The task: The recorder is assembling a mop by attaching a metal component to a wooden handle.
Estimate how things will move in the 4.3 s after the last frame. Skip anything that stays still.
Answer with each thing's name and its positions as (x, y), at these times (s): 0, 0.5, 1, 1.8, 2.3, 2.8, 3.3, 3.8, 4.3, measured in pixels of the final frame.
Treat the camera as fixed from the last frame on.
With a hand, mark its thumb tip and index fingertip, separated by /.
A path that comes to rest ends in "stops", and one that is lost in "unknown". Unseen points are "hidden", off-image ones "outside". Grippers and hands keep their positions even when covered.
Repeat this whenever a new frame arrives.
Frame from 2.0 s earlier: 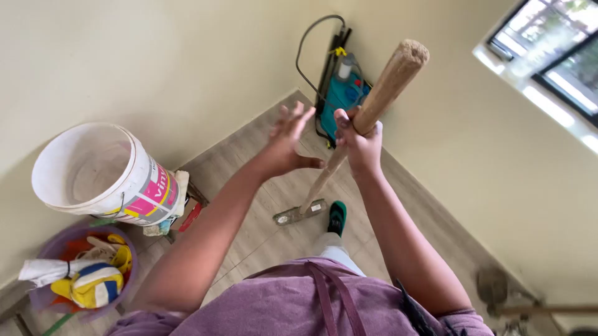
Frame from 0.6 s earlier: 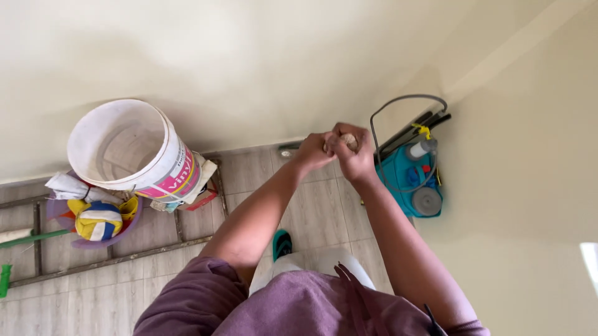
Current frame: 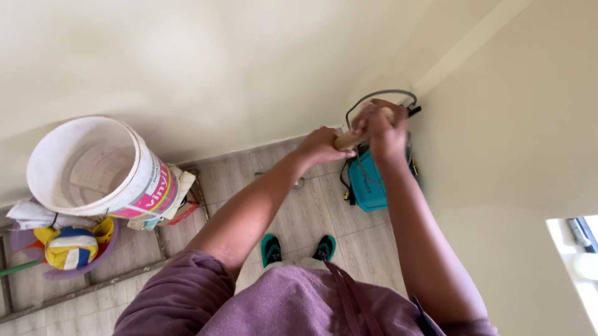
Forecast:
wooden-handled floor mop: (344, 142) (361, 130) (372, 135) (388, 115) (400, 108) (399, 122) (388, 127) (361, 128) (341, 126)
left hand: (354, 157)/(339, 151) (364, 143)/(359, 140) (378, 151)/(367, 145) (401, 124)/(390, 117) (409, 114)/(393, 112) (399, 141)/(396, 125) (393, 146)/(379, 135) (372, 145)/(365, 137) (349, 137)/(341, 140)
right hand: (371, 109)/(368, 107) (363, 109)/(363, 123) (394, 106)/(396, 120) (413, 97)/(407, 100) (435, 92)/(426, 98) (427, 102)/(421, 115) (423, 86)/(414, 97) (382, 89)/(375, 104) (367, 74)/(359, 91)

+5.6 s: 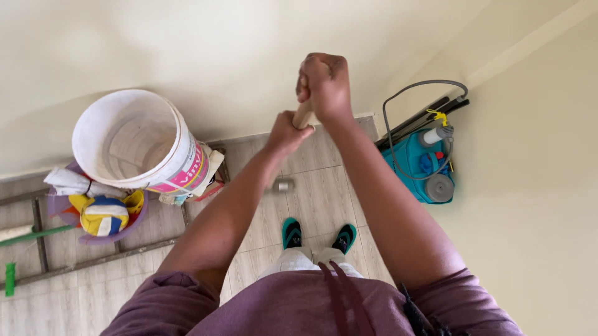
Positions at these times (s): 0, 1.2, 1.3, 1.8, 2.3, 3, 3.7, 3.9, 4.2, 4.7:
wooden-handled floor mop: (301, 119) (374, 134) (388, 135) (407, 182) (453, 274) (446, 305) (399, 285) (391, 298) (410, 311) (360, 267)
left hand: (314, 130)/(308, 131) (379, 143)/(369, 148) (392, 139)/(382, 143) (407, 184)/(401, 179) (458, 282)/(444, 267) (438, 303)/(435, 285) (404, 281)/(394, 266) (404, 296)/(400, 281) (414, 313)/(396, 299) (371, 259)/(362, 252)
right hand: (309, 65)/(309, 81) (413, 81)/(407, 98) (438, 79)/(431, 97) (441, 191)/(428, 194) (510, 271)/(502, 284) (494, 335)/outside (436, 314)/(424, 319) (417, 327)/(407, 330) (481, 312)/(462, 320) (391, 280)/(384, 283)

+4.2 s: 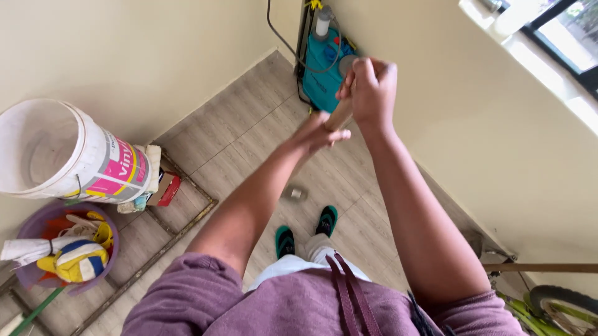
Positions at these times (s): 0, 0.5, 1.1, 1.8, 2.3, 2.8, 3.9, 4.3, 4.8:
wooden-handled floor mop: (332, 125) (281, 120) (254, 139) (209, 148) (258, 143) (299, 134) (352, 137) (366, 159) (401, 170)
left hand: (348, 138)/(334, 140) (300, 121)/(293, 123) (274, 143)/(266, 155) (232, 134)/(235, 142) (275, 148)/(269, 155) (320, 125)/(315, 134) (364, 141)/(357, 134) (373, 166)/(364, 157) (401, 169)/(393, 168)
right hand: (358, 64)/(350, 83) (287, 91)/(285, 98) (243, 65)/(247, 89) (194, 135)/(201, 151) (257, 67)/(253, 89) (305, 110)/(305, 134) (386, 111)/(368, 134) (402, 117)/(386, 138) (470, 119)/(457, 138)

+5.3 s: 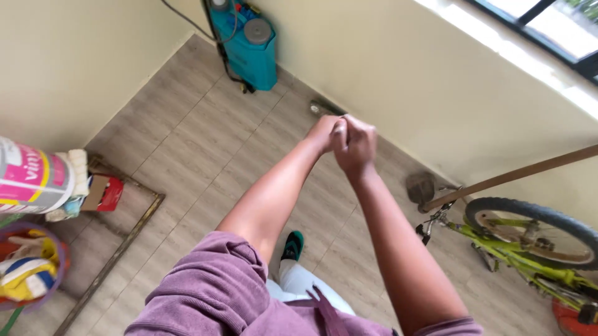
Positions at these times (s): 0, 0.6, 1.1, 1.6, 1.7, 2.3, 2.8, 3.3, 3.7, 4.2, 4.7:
wooden-handled floor mop: (334, 119) (324, 160) (298, 181) (279, 231) (276, 235) (268, 253) (248, 261) (223, 264) (253, 277) (273, 265) (276, 289)
left hand: (348, 126)/(348, 128) (343, 165)/(333, 161) (317, 171)/(316, 161) (302, 222)/(288, 221) (301, 221)/(286, 219) (294, 238)/(283, 246) (277, 240)/(268, 234) (247, 247)/(243, 246) (268, 268)/(258, 257) (296, 235)/(293, 238) (294, 272)/(291, 274)
right hand: (339, 120)/(335, 129) (358, 99)/(351, 120) (296, 155)/(293, 176) (288, 183)/(284, 202) (279, 194)/(276, 214) (272, 211)/(271, 230) (239, 235)/(237, 257) (188, 230)/(193, 252) (262, 228)/(258, 244) (263, 270)/(265, 289) (292, 247)/(287, 264)

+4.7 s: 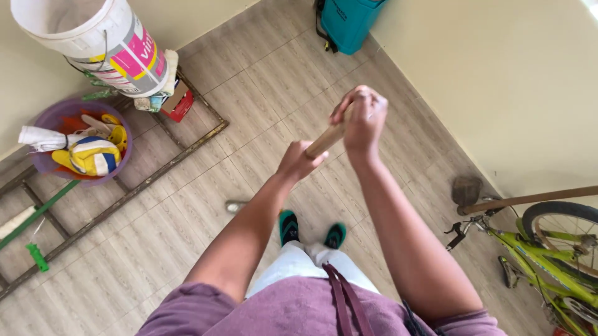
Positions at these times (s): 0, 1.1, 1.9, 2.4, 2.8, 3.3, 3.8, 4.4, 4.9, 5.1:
wooden-handled floor mop: (314, 150) (301, 164) (301, 174) (279, 185) (247, 193) (255, 124) (233, 153) (210, 135) (185, 129) (157, 147)
left hand: (326, 154)/(320, 158) (317, 167)/(310, 167) (322, 170)/(316, 164) (297, 186)/(287, 188) (266, 193)/(256, 194) (281, 107)/(281, 113) (254, 160)/(244, 167) (244, 127)/(241, 109) (217, 133)/(219, 118) (193, 152)/(185, 153)
right hand: (359, 91)/(347, 109) (326, 114)/(318, 136) (335, 125)/(320, 136) (303, 134)/(298, 109) (263, 133)/(262, 128) (234, 120)/(239, 102) (240, 86)/(239, 91) (169, 80)/(171, 77) (150, 85)/(137, 64) (130, 92)/(121, 81)

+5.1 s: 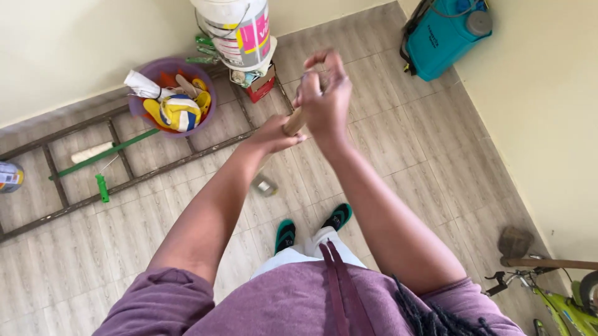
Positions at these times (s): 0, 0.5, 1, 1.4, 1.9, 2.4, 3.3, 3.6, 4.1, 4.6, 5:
wooden-handled floor mop: (292, 127) (306, 132) (335, 130) (327, 142) (338, 148) (462, 119) (589, 62) outside outside outside outside
left hand: (306, 139)/(296, 138) (321, 140)/(316, 127) (361, 124)/(359, 118) (338, 148)/(330, 151) (342, 150)/(333, 150) (449, 128)/(445, 128) (562, 84)/(548, 82) (595, 96)/(589, 92) outside outside outside
right hand: (309, 76)/(306, 65) (353, 55)/(354, 57) (349, 87)/(351, 73) (371, 77)/(371, 75) (423, 95)/(397, 92) (551, 78)/(510, 86) outside outside outside outside outside

